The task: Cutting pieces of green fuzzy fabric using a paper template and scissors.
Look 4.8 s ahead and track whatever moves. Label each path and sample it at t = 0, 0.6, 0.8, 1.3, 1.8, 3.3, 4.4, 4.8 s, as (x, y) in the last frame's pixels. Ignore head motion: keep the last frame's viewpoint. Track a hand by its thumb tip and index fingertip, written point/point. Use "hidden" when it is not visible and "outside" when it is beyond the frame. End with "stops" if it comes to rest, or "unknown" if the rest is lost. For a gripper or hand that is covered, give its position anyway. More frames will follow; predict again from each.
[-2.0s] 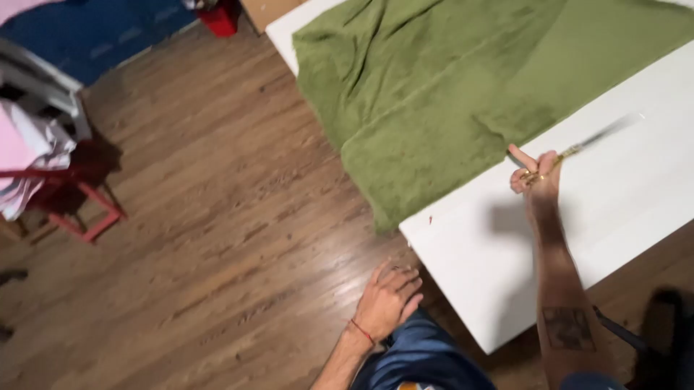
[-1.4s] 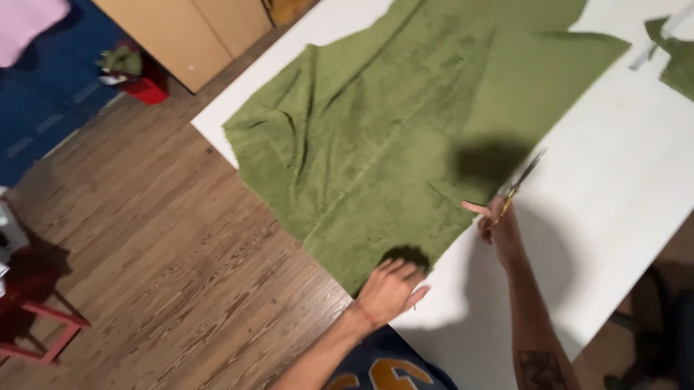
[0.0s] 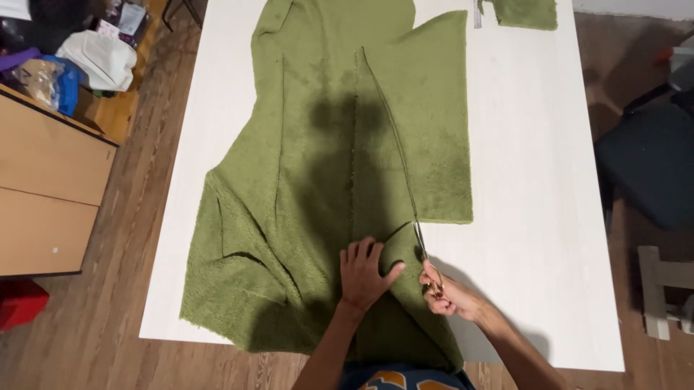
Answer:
gold-handled scissors: (425, 260) (409, 236) (408, 236) (404, 226) (404, 222) (395, 184) (390, 166) (388, 163)
left hand: (399, 265)/(379, 247) (389, 254)/(391, 223) (387, 253)/(390, 223) (385, 255)/(386, 224) (385, 253)/(386, 223) (385, 255)/(385, 224) (392, 247)/(388, 217) (407, 241)/(396, 210)
right hand: (428, 263)/(424, 286) (408, 248)/(403, 266) (408, 246)/(407, 266) (403, 236)/(403, 254) (401, 229)/(402, 245) (396, 187)/(396, 208) (387, 171)/(391, 190) (388, 161)/(392, 184)

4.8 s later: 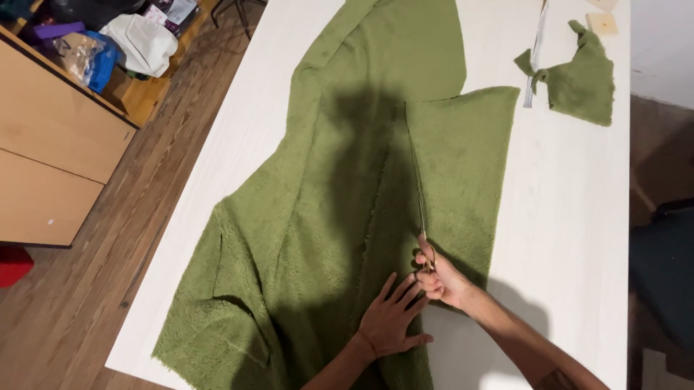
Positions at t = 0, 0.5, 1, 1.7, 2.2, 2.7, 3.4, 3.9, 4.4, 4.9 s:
gold-handled scissors: (425, 238) (426, 226) (428, 215) (426, 189) (425, 179) (422, 169) (421, 156) (420, 149) (419, 141) (417, 132)
left hand: (433, 340)/(425, 296) (437, 343)/(431, 294) (440, 339)/(428, 294) (439, 334)/(427, 295) (438, 333)/(424, 295) (436, 330)/(425, 294) (425, 318)/(429, 299) stops
right hand: (425, 237)/(426, 263) (424, 235)/(420, 252) (422, 225)/(419, 238) (425, 196)/(423, 216) (421, 186)/(421, 204) (419, 176)/(419, 194) (420, 159)/(419, 180) (416, 152)/(417, 171) (415, 145)/(417, 164) (411, 135)/(417, 157)

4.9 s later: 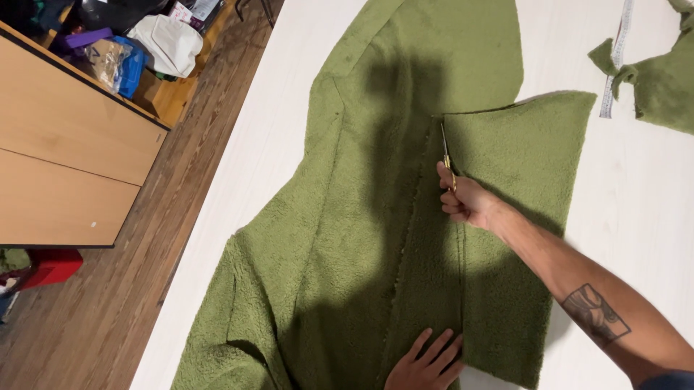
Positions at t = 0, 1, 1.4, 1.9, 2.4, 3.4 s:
gold-handled scissors: (447, 160) (446, 145) (446, 138) (455, 156) (510, 275) (536, 310)
green fuzzy sleeve-shaped fabric piece: (515, 219) (515, 219) (515, 219) (515, 219) (528, 213) (520, 228)
left hand: (453, 377)/(459, 360) (460, 382)/(462, 366) (462, 385)/(464, 369) (442, 238)/(438, 223) (440, 153)/(438, 116) (481, 210)/(493, 193)
right hand: (439, 164)/(446, 187) (440, 147)/(444, 171) (439, 140)/(438, 163) (460, 150)/(448, 182) (487, 287)/(505, 253) (499, 313)/(509, 286)

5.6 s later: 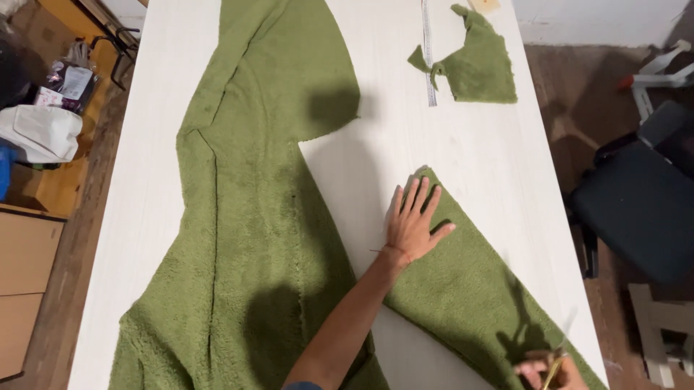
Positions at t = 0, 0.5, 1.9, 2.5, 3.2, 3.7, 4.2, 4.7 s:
gold-handled scissors: (557, 360) (530, 216) (550, 235) stops
green fuzzy sleeve-shaped fabric piece: (472, 287) (468, 280) (476, 296) outside (497, 371) (470, 354) (480, 359) (482, 354)
left hand: (452, 226)/(435, 186) (401, 180)/(394, 166) outside outside outside/(514, 359) (497, 350)/(456, 329) outside outside
right hand: (529, 358)/(541, 355) (527, 240)/(545, 232) outside outside (550, 358)/(530, 336) (487, 318)/(486, 299) (483, 319)/(474, 273) (510, 340)/(489, 310)

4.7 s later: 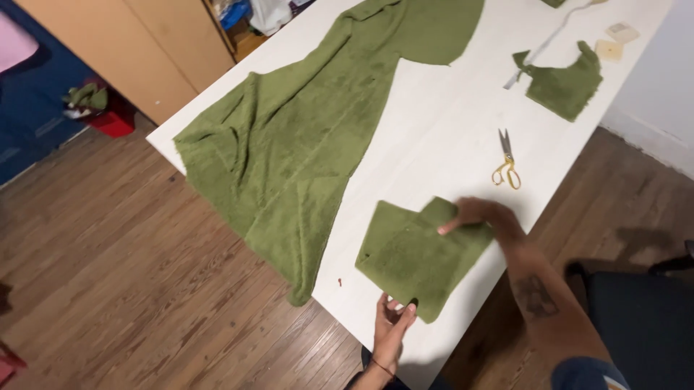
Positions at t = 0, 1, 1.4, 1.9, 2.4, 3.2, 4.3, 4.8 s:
green fuzzy sleeve-shaped fabric piece: (420, 256) (360, 296) (279, 371) outside outside outside outside outside
left hand: (410, 307)/(386, 293) (332, 363)/(306, 331) outside outside outside outside outside unknown
right hand: (441, 235)/(447, 223) (403, 270)/(386, 243) (329, 307)/(305, 286) (209, 336)/(188, 343) outside outside outside outside

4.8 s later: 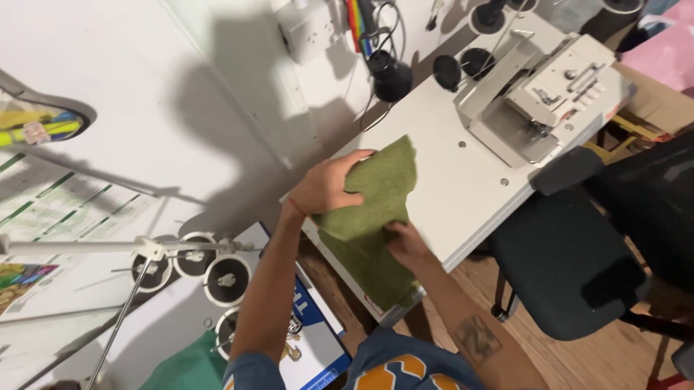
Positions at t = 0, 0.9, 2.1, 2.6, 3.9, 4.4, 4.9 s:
green fuzzy sleeve-shaped fabric piece: (367, 195) (398, 267) (384, 278) (397, 281) hidden hidden hidden
left hand: (361, 199)/(374, 153) (406, 311)/(417, 286) (384, 267)/(373, 238) (394, 260)/(384, 231) outside outside outside
right hand: (388, 225)/(387, 209) (423, 222)/(409, 230) (371, 310)/(388, 264) (393, 326)/(428, 282) outside outside outside

